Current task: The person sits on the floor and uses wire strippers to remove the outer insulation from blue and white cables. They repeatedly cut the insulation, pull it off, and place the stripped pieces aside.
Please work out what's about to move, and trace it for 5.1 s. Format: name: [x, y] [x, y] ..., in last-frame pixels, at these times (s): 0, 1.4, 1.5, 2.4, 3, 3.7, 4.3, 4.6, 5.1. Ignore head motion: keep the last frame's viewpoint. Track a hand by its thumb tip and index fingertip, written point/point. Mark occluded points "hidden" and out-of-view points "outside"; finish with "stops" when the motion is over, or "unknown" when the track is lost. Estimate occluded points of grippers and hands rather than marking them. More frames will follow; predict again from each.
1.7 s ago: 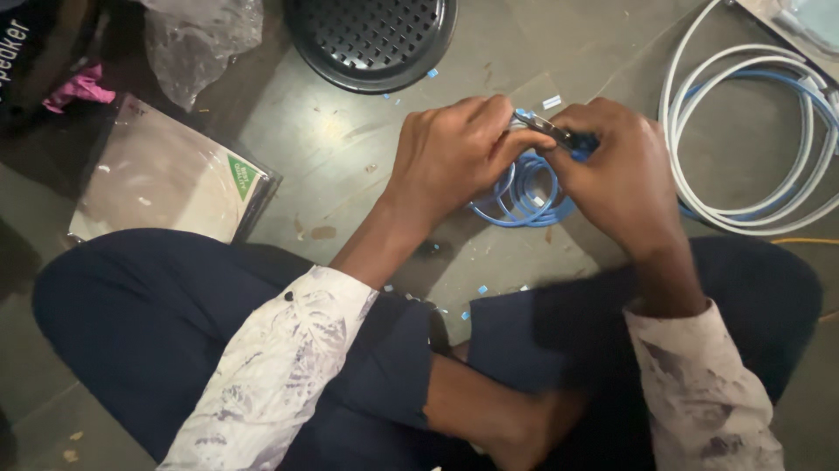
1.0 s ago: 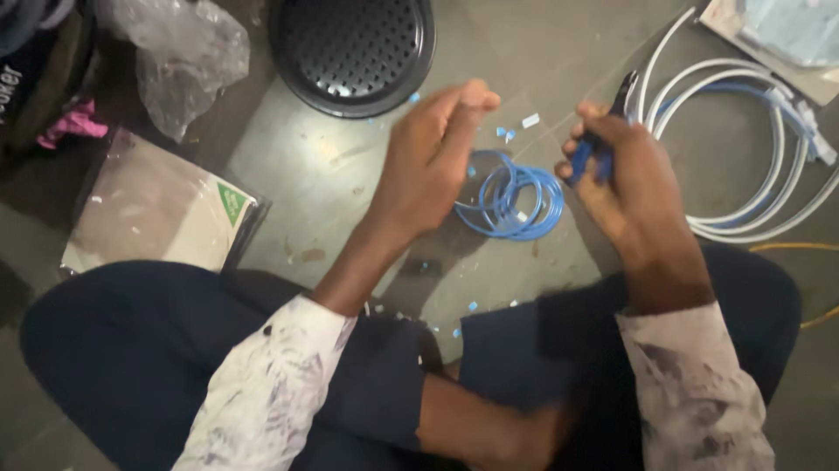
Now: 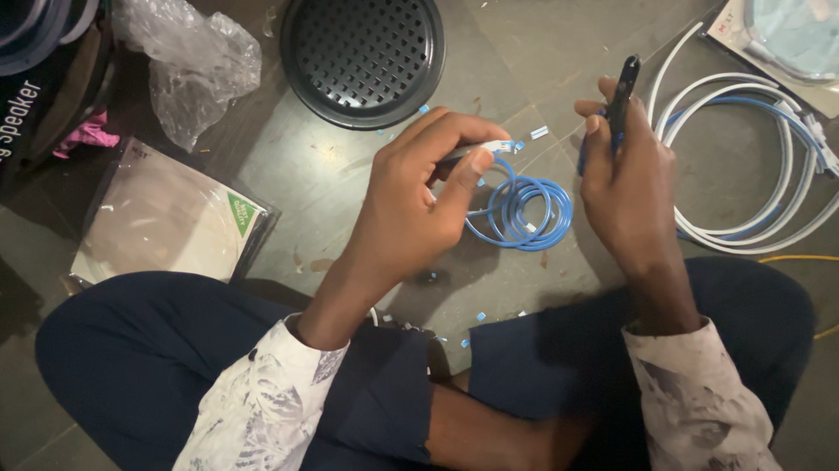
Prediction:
blue-handled wire strippers: [616, 111] [564, 138] [568, 136] [540, 142] [534, 160] [509, 185] [524, 187] [536, 190] [592, 152]
coiled blue and white cable: [524, 211] [501, 216] [501, 214] [517, 208] [514, 209] [502, 213] [500, 212] [508, 222] [522, 213]
left hand: [485, 152]/[500, 135] [503, 157]/[504, 154] [495, 155]/[494, 147] [501, 166]/[499, 152] [488, 183]/[477, 166] [479, 201]/[475, 189] [489, 192]/[475, 183] [526, 188]/[474, 178] [499, 136]/[445, 142]
right hand: [597, 119]/[607, 82] [563, 167]/[521, 120] [571, 157]/[523, 106] [562, 175]/[532, 90] [534, 189]/[519, 139] [518, 194]/[495, 154] [510, 191]/[514, 168] [526, 194]/[516, 162] [568, 142]/[562, 145]

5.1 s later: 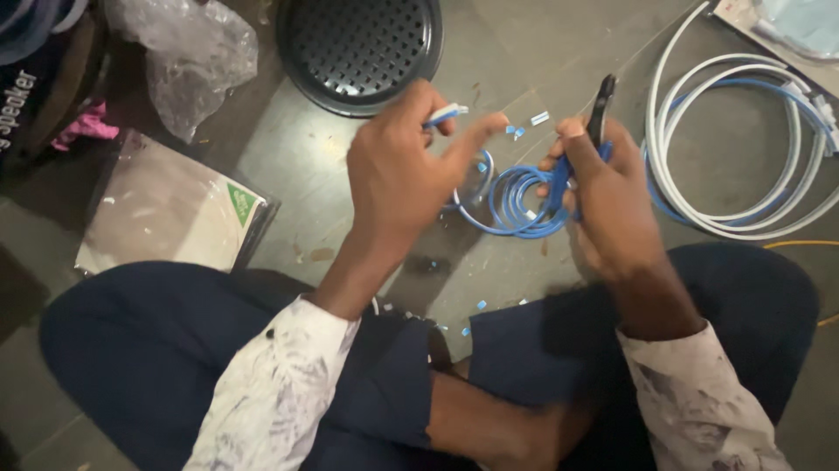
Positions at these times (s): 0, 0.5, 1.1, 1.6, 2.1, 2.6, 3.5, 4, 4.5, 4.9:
blue-handled wire strippers: [593, 137] [580, 120] [549, 98] [613, 73] [570, 14] stops
coiled blue and white cable: [520, 200] [529, 194] [526, 196] [548, 198] [547, 188] [547, 191] [496, 179] [529, 195] [528, 201] [509, 203]
short white and blue cable length: hidden hidden hidden hidden hidden [726, 74] [492, 200] [502, 216] [753, 133] [638, 180]
left hand: [497, 121]/[441, 128] [485, 157]/[493, 152] [471, 141]/[473, 146] [467, 120]/[476, 111] [453, 114]/[456, 107] [460, 121]/[463, 114] [417, 83]/[426, 87] [442, 99]/[450, 102] [432, 91]/[454, 88] [404, 85]/[430, 77]
right hand: [569, 128]/[562, 131] [555, 128]/[542, 124] [566, 161]/[565, 93] [606, 109]/[639, 39] [748, 120]/[750, 129] [679, 93]/[681, 118] [495, 193]/[496, 180] [531, 80]/[547, 41] outside [514, 128]/[490, 123]

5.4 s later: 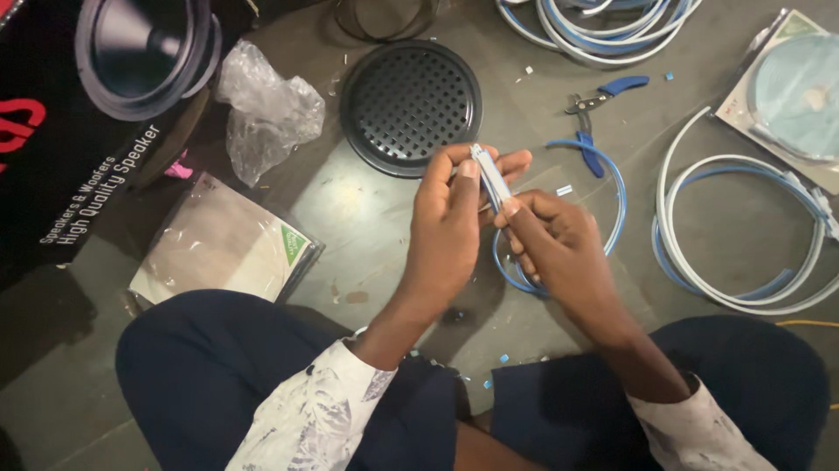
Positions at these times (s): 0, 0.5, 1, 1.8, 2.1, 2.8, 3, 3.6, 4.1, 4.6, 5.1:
coiled blue and white cable: [516, 262] [517, 262] [515, 262] [519, 259] [519, 260] [517, 262] [515, 262] [563, 284] [546, 396] [561, 378] [561, 369]
short white and blue cable length: [603, 249] [606, 242] [607, 229] [595, 202] [597, 202] [596, 204] [529, 209] [405, 241] [416, 324] [420, 356] [410, 372]
left hand: [469, 162]/[492, 155] [487, 171]/[499, 151] [482, 163]/[498, 152] [491, 165]/[511, 144] [496, 169]/[514, 147] [496, 172]/[510, 155] [488, 162]/[502, 149] [256, 79]/[272, 73] [255, 111]/[253, 109] [279, 137]/[287, 142] [276, 138]/[295, 146]
right hand: [511, 207]/[500, 227] [513, 205]/[502, 228] [526, 201]/[510, 222] [532, 202]/[524, 220] [532, 202]/[529, 215] [530, 207]/[528, 215] [526, 205]/[539, 189] [464, 301]/[468, 276] outside/[549, 451] outside outside

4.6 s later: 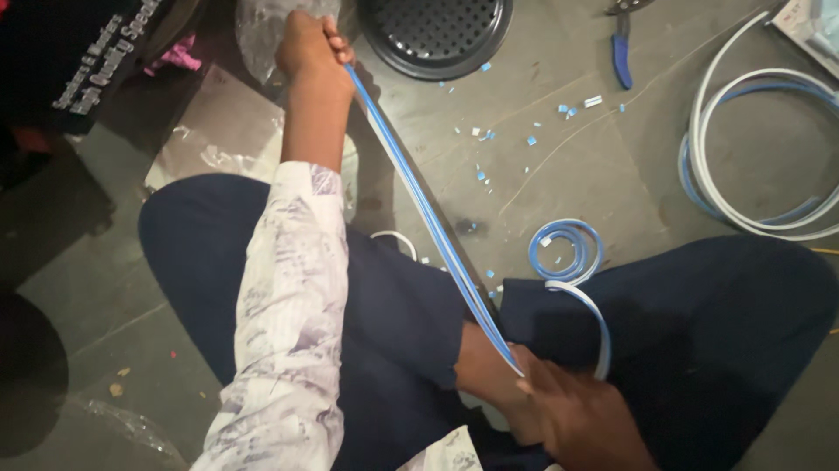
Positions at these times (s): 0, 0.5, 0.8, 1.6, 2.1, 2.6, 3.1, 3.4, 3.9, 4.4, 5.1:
coiled blue and white cable: [564, 253] [566, 255] [567, 256] [568, 257] [566, 258] [558, 257] [570, 194] [543, 147] [541, 145] [550, 148] [547, 168]
short white and blue cable length: [433, 229] [423, 253] [420, 261] [423, 270] [422, 272] [412, 246] [360, 156] [344, 128] [345, 121] [362, 118] [379, 138]
left hand: [314, 21]/[320, 25] [311, 32]/[328, 40] [317, 41]/[327, 49] [315, 35]/[326, 47] [317, 33]/[327, 45] outside/[327, 1] [511, 139]/[510, 135] [509, 121]/[503, 122] [513, 122]/[510, 123] [506, 110]/[502, 129] [511, 102]/[521, 85]
right hand: [527, 389]/[517, 348] [492, 412]/[496, 385] [486, 417]/[490, 394] [486, 433]/[493, 400] [485, 433]/[481, 397] [536, 396]/[520, 370] [547, 142]/[538, 131] [531, 118]/[527, 104] [531, 127]/[530, 111] [547, 114]/[546, 97] [545, 106]/[542, 87]

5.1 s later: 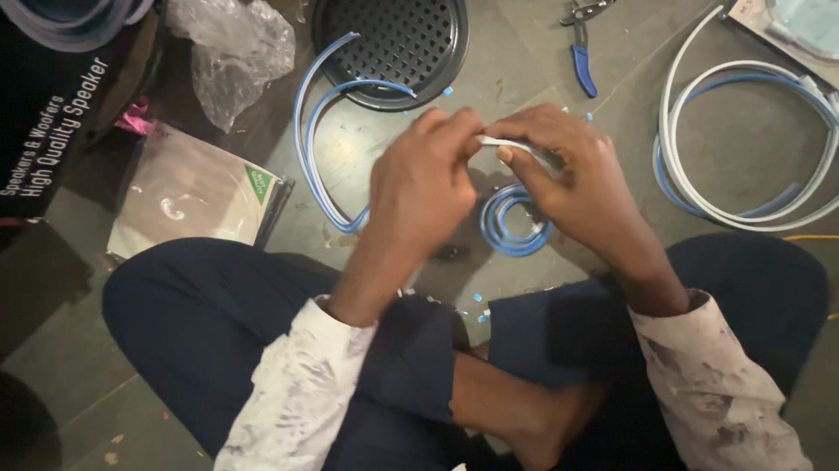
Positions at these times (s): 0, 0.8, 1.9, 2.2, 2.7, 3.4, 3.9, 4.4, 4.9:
blue-handled wire strippers: [581, 30] [581, 30] [665, 21] [540, 86] [496, 146] [497, 135] [490, 140] [489, 142] [503, 150]
coiled blue and white cable: [515, 220] [476, 228] [471, 234] [473, 230] [486, 231] [485, 216] [477, 217] [471, 216] [469, 213]
short white and blue cable length: [328, 209] [348, 196] [349, 187] [445, 129] [452, 110] [362, 167] [353, 167] [344, 168] [340, 170]
left hand: [468, 150]/[476, 134] [479, 150]/[469, 152] [458, 136]/[450, 137] [440, 130]/[432, 134] [459, 123]/[448, 120] [466, 106]/[459, 119] [468, 116]/[464, 132] [466, 121]/[471, 131] [468, 120]/[474, 129]
right hand: [505, 153]/[499, 132] [570, 96]/[568, 95] [745, 43]/[700, 40] [593, 101]/[536, 72] [543, 135]/[493, 131] [510, 159]/[506, 114] [502, 159]/[500, 118] [497, 163]/[499, 112] [485, 159]/[492, 121]

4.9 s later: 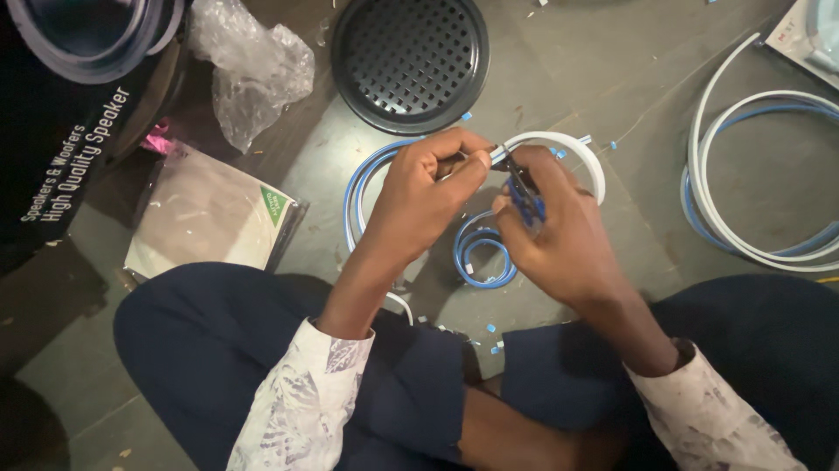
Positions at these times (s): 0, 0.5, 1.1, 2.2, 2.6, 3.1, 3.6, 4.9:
blue-handled wire strippers: [522, 187] [512, 188] [502, 192] [509, 190] [502, 191] [522, 181] [479, 187] [463, 151]
coiled blue and white cable: [485, 250] [497, 255] [495, 254] [488, 250] [506, 253] stops
short white and blue cable length: [354, 209] [354, 215] [353, 213] [351, 203] [348, 208] [343, 208] [381, 209] outside
left hand: [485, 162]/[492, 169] [475, 161]/[478, 169] [469, 161]/[472, 170] [476, 164]/[475, 169] [475, 170]/[474, 175] [457, 155]/[456, 160] [323, 74]/[340, 73] [407, 135]/[416, 130]
right hand: [502, 201]/[511, 162] [497, 198]/[498, 179] [496, 210]/[493, 179] [491, 196]/[512, 194] [497, 207]/[501, 198] [504, 196]/[517, 191] [495, 179]/[491, 163] [816, 120]/[812, 116]

